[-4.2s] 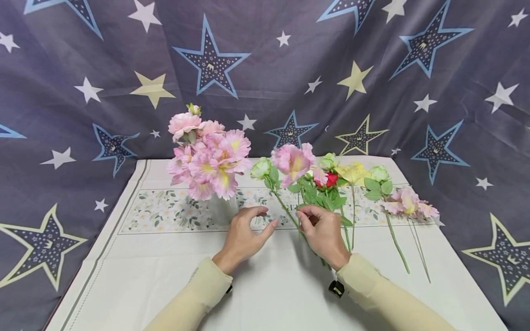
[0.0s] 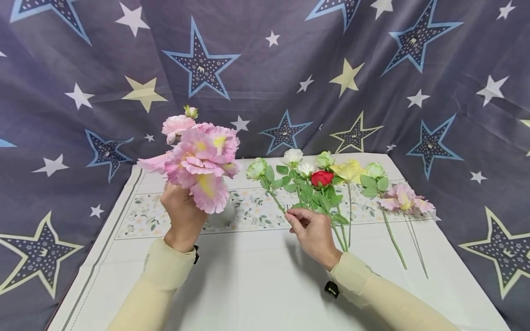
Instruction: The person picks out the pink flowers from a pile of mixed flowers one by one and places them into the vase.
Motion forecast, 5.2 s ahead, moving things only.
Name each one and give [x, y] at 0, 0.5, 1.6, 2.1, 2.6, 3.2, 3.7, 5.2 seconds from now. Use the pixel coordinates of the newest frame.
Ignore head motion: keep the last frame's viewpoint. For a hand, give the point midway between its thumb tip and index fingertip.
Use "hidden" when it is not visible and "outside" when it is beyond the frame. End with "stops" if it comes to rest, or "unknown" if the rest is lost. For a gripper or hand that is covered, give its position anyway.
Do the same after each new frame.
pink iris flower: [197, 165] [212, 169] [221, 167] [216, 170] [213, 173] stops
left hand: [198, 181] [205, 176] [209, 177] [210, 178] [211, 186] [227, 204] [232, 213] [233, 227]
right hand: [278, 214] [280, 214] [281, 214] [280, 214] [283, 212] [289, 209] [296, 208] [354, 200]

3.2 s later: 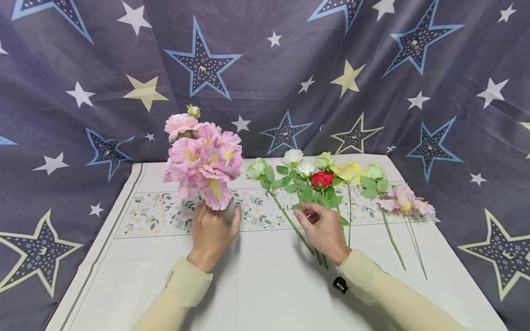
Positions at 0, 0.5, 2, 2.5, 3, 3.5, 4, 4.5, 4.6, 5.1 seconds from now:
pink iris flower: [406, 201] [406, 201] [406, 201] [406, 201] [406, 201] [399, 200] [401, 200] [403, 200] [404, 198] [403, 189]
left hand: [227, 204] [233, 213] [233, 227] stops
right hand: [289, 209] [297, 208] [354, 200] [374, 202] [392, 216] [395, 226] [405, 219] [413, 227] [413, 226] [399, 218]

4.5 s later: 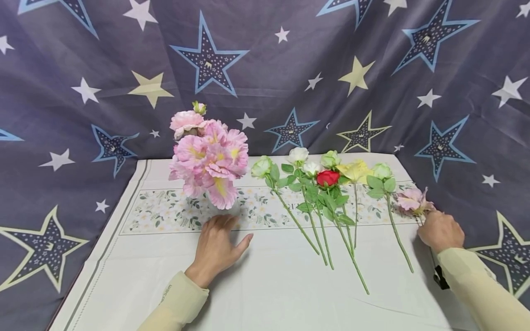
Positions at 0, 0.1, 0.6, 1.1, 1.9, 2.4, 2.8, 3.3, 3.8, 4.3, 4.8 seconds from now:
pink iris flower: [413, 201] [414, 200] [415, 190] [395, 180] [372, 171] [363, 170] [354, 170] [339, 170] [325, 173] [309, 175] [297, 176]
left hand: [239, 225] [239, 225] [241, 227] [242, 228] [244, 227] [248, 228] [249, 227] [251, 225] [253, 225] [258, 225] [270, 225]
right hand: [421, 228] [421, 227] [407, 219] [383, 206] [358, 198] [346, 195] [333, 198] [319, 199] [304, 202] [290, 203] [277, 203]

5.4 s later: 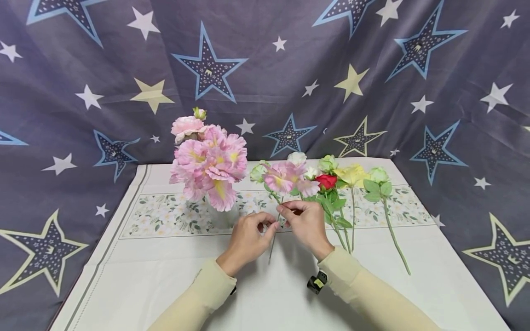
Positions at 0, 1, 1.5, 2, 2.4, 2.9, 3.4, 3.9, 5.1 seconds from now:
pink iris flower: [289, 179] [287, 181] [283, 180] [264, 176] [234, 164] [216, 150] [211, 153] [210, 151] [198, 141]
left hand: [271, 223] [270, 220] [264, 215] [251, 202] [232, 188] [216, 173] [208, 176] stops
right hand: [272, 206] [273, 208] [284, 216] [289, 212] [292, 211] stops

